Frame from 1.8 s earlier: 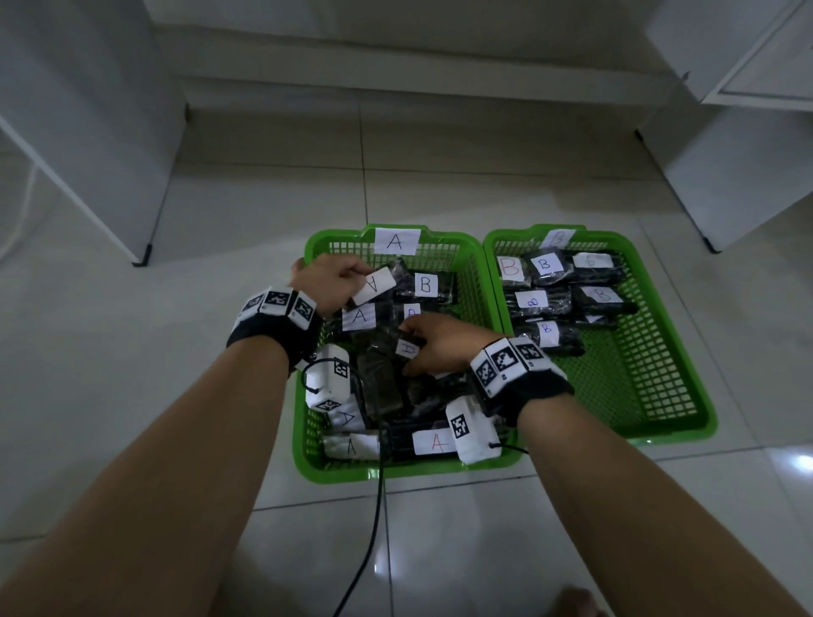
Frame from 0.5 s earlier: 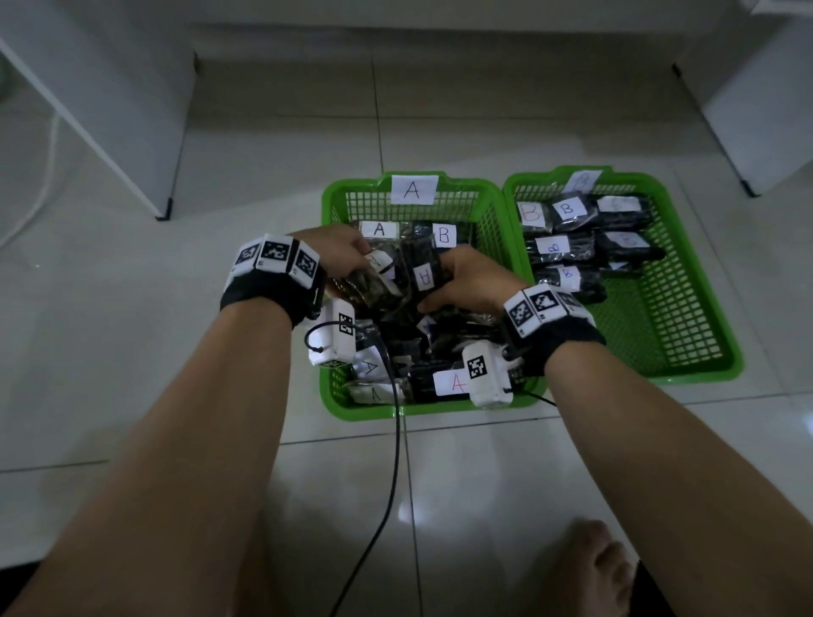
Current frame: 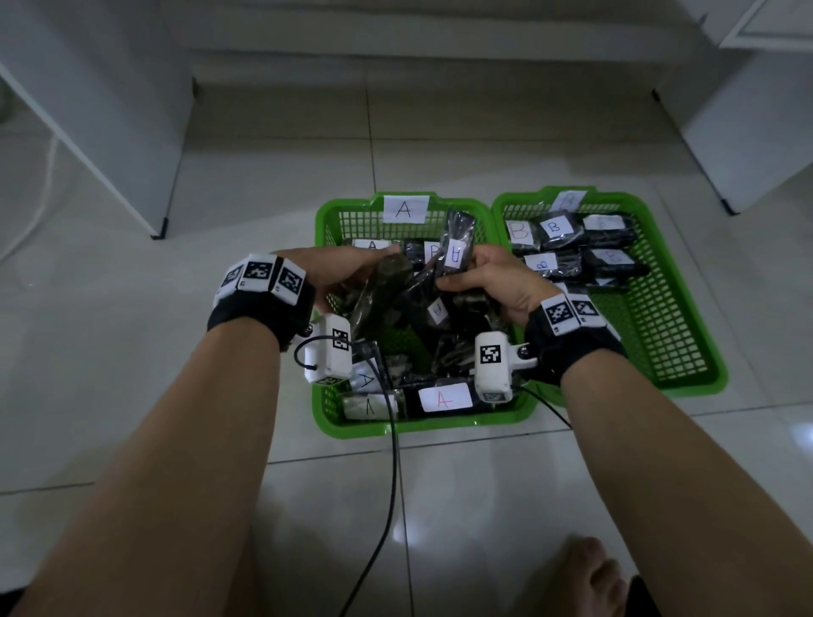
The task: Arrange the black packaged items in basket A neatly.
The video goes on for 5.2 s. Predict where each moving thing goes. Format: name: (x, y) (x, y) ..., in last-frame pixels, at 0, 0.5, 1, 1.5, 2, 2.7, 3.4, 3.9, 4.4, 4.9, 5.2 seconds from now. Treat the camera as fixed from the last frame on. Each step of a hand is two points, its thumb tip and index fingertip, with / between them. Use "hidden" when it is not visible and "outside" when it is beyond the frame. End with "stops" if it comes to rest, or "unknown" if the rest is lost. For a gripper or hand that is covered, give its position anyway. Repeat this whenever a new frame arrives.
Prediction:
wide black packet with small blue A label: (455, 248) (470, 241) (386, 218) (418, 237) (443, 275) (419, 234) (409, 245) (405, 261) (404, 269) (411, 258) (435, 254)
left hand: (403, 249)/(395, 291) (414, 298)/(411, 296) (363, 227)/(354, 204) (403, 247)/(393, 235) (401, 269)/(398, 270) (403, 231)/(395, 216) (394, 244)/(388, 228) (392, 261)/(385, 246) (387, 265)/(380, 253) (393, 257)/(397, 241) (422, 260)/(429, 242)
right hand: (438, 290)/(435, 271) (442, 273)/(445, 266) (439, 343)/(439, 334) (445, 286)/(447, 245) (468, 286)/(459, 263) (460, 268)/(467, 232) (463, 285)/(470, 280) (478, 276)/(476, 276) (463, 282)/(463, 275) (468, 286)/(462, 269) (443, 294)/(434, 254)

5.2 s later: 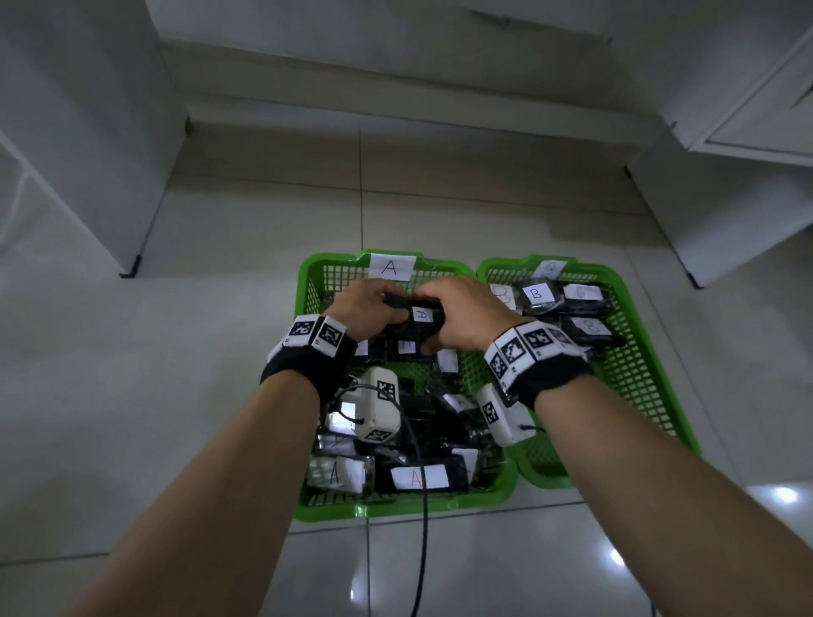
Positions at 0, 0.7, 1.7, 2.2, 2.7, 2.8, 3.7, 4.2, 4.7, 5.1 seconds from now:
wide black packet with small blue A label: (418, 318) (400, 346) (422, 347) stops
slim black packet with white A label: hidden hidden (425, 313) (434, 320) (448, 322) (459, 318) (453, 288) (415, 296) stops
small black packet with blue A label: hidden hidden hidden hidden hidden hidden (374, 286) (357, 285) (409, 295) (416, 322)
left hand: (405, 321)/(412, 304) (365, 371)/(373, 370) (368, 405)/(349, 403) (382, 404)/(371, 398) (383, 412)/(370, 404) (385, 393)/(374, 388) (371, 304)/(356, 269) (345, 308)/(339, 274) (403, 320)/(394, 287) (391, 344)/(387, 315)
right hand: (424, 359)/(418, 317) (426, 368)/(414, 352) (441, 327)/(444, 324) (438, 349)/(436, 330) (445, 351)/(445, 336) (451, 343)/(451, 333) (440, 303)/(443, 281) (429, 298)/(436, 298) (425, 324)/(416, 288) (442, 320)/(435, 310)

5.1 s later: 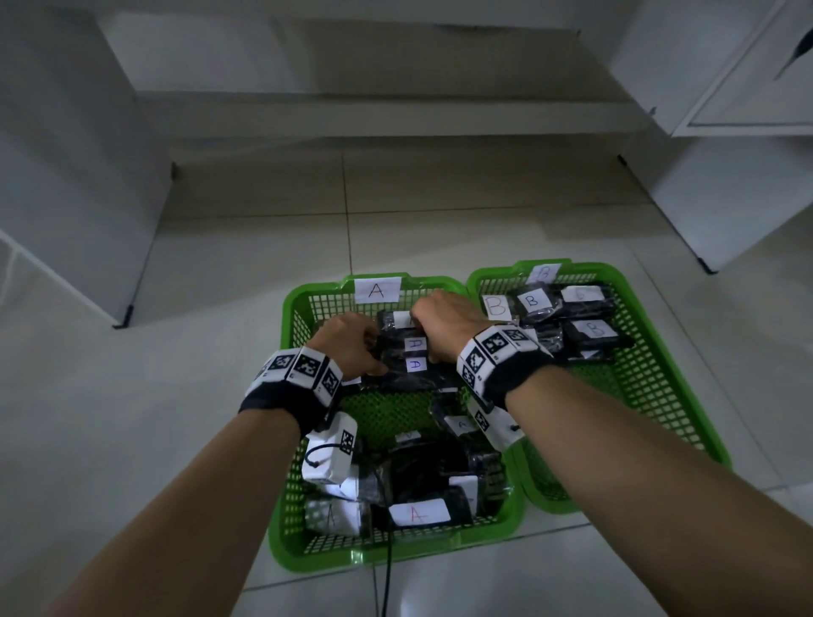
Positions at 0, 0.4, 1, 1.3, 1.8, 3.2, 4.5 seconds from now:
glossy black packet with A label: hidden hidden hidden (435, 383) (413, 339) (406, 365) (409, 366)
long olive-black packet with A label: (356, 483) (356, 483) (356, 483) (356, 483) (356, 483) (356, 483) (347, 389)
left hand: (383, 371)/(378, 340) (374, 353)/(377, 351) (415, 434)/(407, 432) (429, 456)/(417, 433) (374, 360)/(378, 373) (327, 369)/(309, 345) (363, 379)/(367, 335)
right hand: (434, 340)/(425, 330) (428, 346)/(421, 332) (445, 414)/(465, 408) (430, 371)/(444, 386) (411, 369)/(425, 334) (437, 373)/(426, 354) (434, 359)/(412, 350)

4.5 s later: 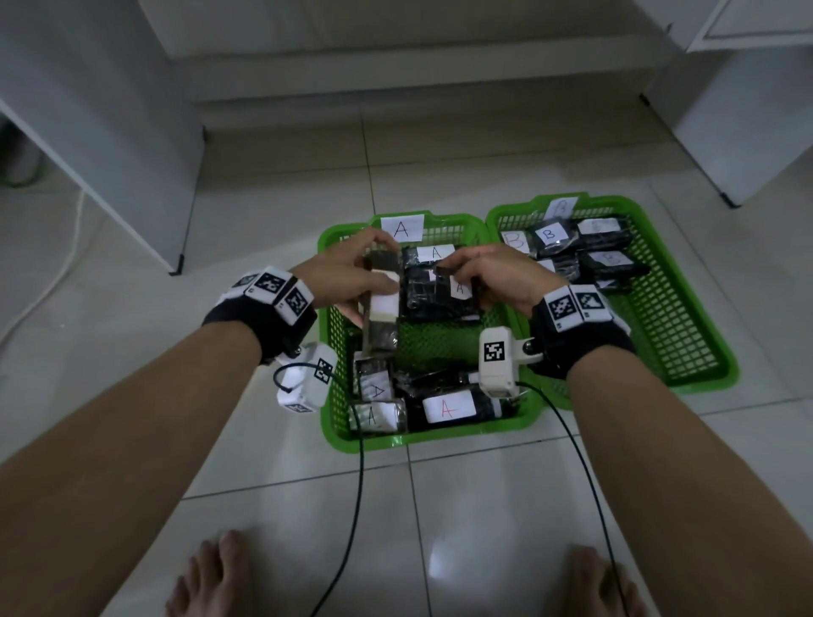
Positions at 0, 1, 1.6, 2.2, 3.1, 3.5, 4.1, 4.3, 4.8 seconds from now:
long olive-black packet with A label: (382, 303) (438, 341) (445, 331) stops
black packet with red A label: (450, 407) (450, 407) (450, 407) (451, 405) (401, 297) (384, 259) (377, 256) stops
small square black packet with A label: (462, 286) hidden (481, 298) (483, 297) (462, 274) (455, 258) (443, 280) (435, 288) (460, 265)
black packet with large A label: (373, 380) (373, 380) (373, 380) (373, 380) (373, 380) (373, 380) (373, 380) (372, 384) (368, 276)
left hand: (396, 293)/(397, 258) (414, 355)/(406, 331) (429, 335)/(413, 321) (462, 414)/(460, 389) (374, 253)/(380, 240) (367, 276)/(371, 255) (381, 353)/(386, 338) (374, 384)/(374, 356) (366, 275)/(371, 260)
right hand: (458, 281)/(438, 273) (432, 332)/(463, 319) (478, 284)/(469, 279) (482, 290)/(475, 278) (464, 261)/(459, 254) (469, 269)/(466, 238) (456, 285)/(452, 266) (448, 290)/(443, 271) (476, 270)/(469, 257)

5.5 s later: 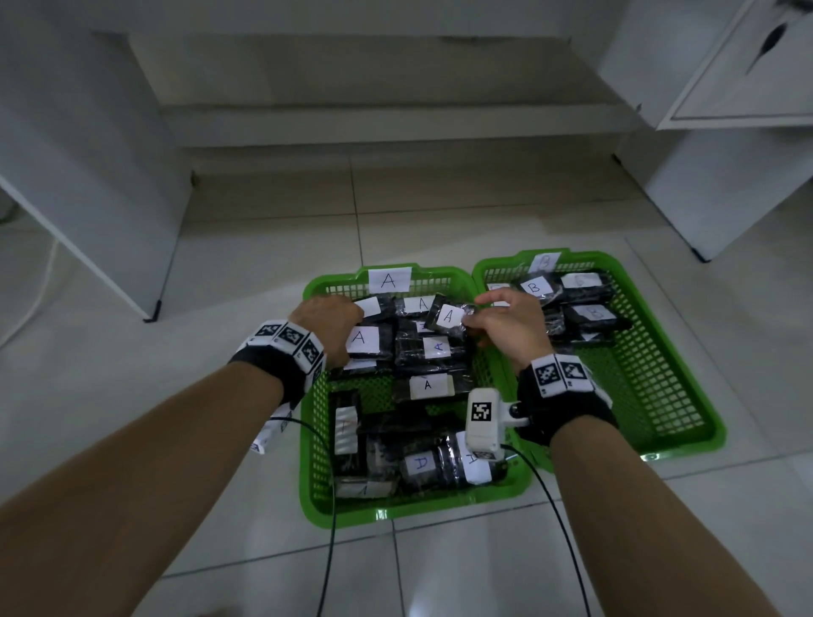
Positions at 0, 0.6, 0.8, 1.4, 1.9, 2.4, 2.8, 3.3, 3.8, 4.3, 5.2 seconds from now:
small square black packet with A label: (448, 317) (447, 323) (460, 310) (435, 321) (425, 364) (439, 363) (462, 332) (489, 316) (484, 324) (465, 347) (437, 309)
long black packet with red A label: (346, 429) (346, 429) (346, 429) (346, 429) (346, 429) (346, 442) (350, 411) (430, 318) (434, 321) (423, 322) (423, 322)
left hand: (344, 361)/(350, 328) (356, 360)/(369, 324) (382, 336)/(379, 306) (426, 320)/(419, 320) (336, 413)/(360, 405) (333, 411)/(357, 404) (332, 384)/(342, 372) (410, 305)/(403, 303) (407, 324)/(409, 319) (410, 462)/(410, 417) (369, 342)/(383, 343)
right hand: (464, 321)/(471, 305) (463, 324)/(471, 308) (477, 313)/(485, 297) (423, 348)/(427, 310) (412, 388)/(424, 362) (430, 383)/(438, 356) (458, 330)/(461, 318) (472, 338)/(485, 297) (469, 346)/(479, 310) (451, 371)/(456, 329) (435, 327)/(435, 307)

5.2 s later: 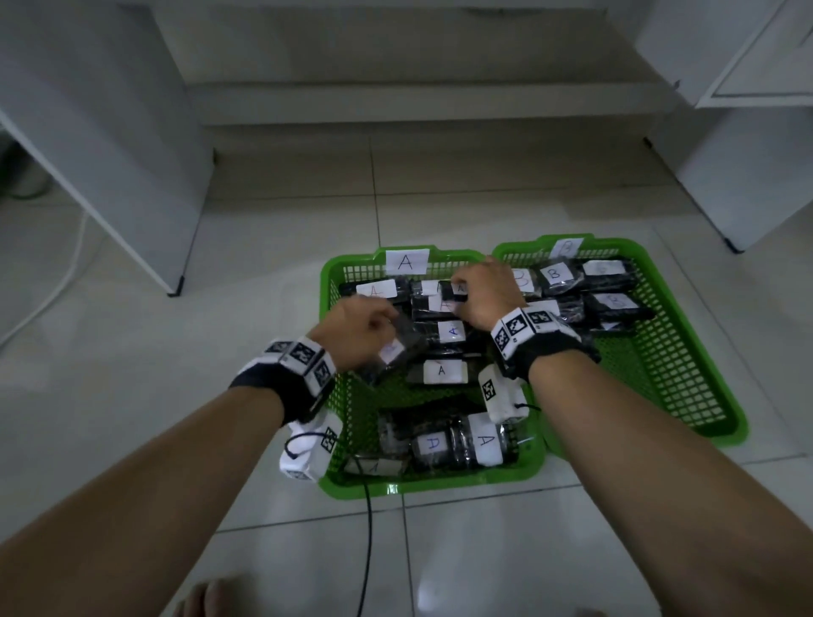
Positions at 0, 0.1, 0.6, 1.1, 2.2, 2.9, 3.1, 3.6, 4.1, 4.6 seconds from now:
small square black packet with A label: (455, 291) (456, 290) hidden hidden hidden (462, 293) (462, 293) (445, 290) (428, 286) (453, 291)
crinkled black packet with blue A label: (390, 350) (386, 324) (391, 309) (401, 301) (381, 293) stops
flat black packet with long A label: (426, 416) (426, 416) (426, 416) (426, 416) (432, 414) (404, 383) (392, 334) (383, 299) (381, 316) (383, 316)
left hand: (385, 322)/(399, 323) (376, 305)/(387, 303) (386, 293)/(390, 280) (375, 290)/(380, 278) (407, 425)/(388, 416) (373, 390)/(385, 372) (355, 340)/(366, 318) (351, 318)/(360, 285) (371, 340)/(379, 301) (366, 342)/(376, 306)
right hand: (452, 310)/(452, 290) (455, 306)/(452, 285) (417, 291)/(421, 278) (410, 327)/(406, 291) (445, 326)/(436, 320) (449, 376)/(446, 369) (452, 368)/(448, 359) (402, 331)/(397, 296) (430, 310)/(420, 286) (455, 310)/(454, 309)

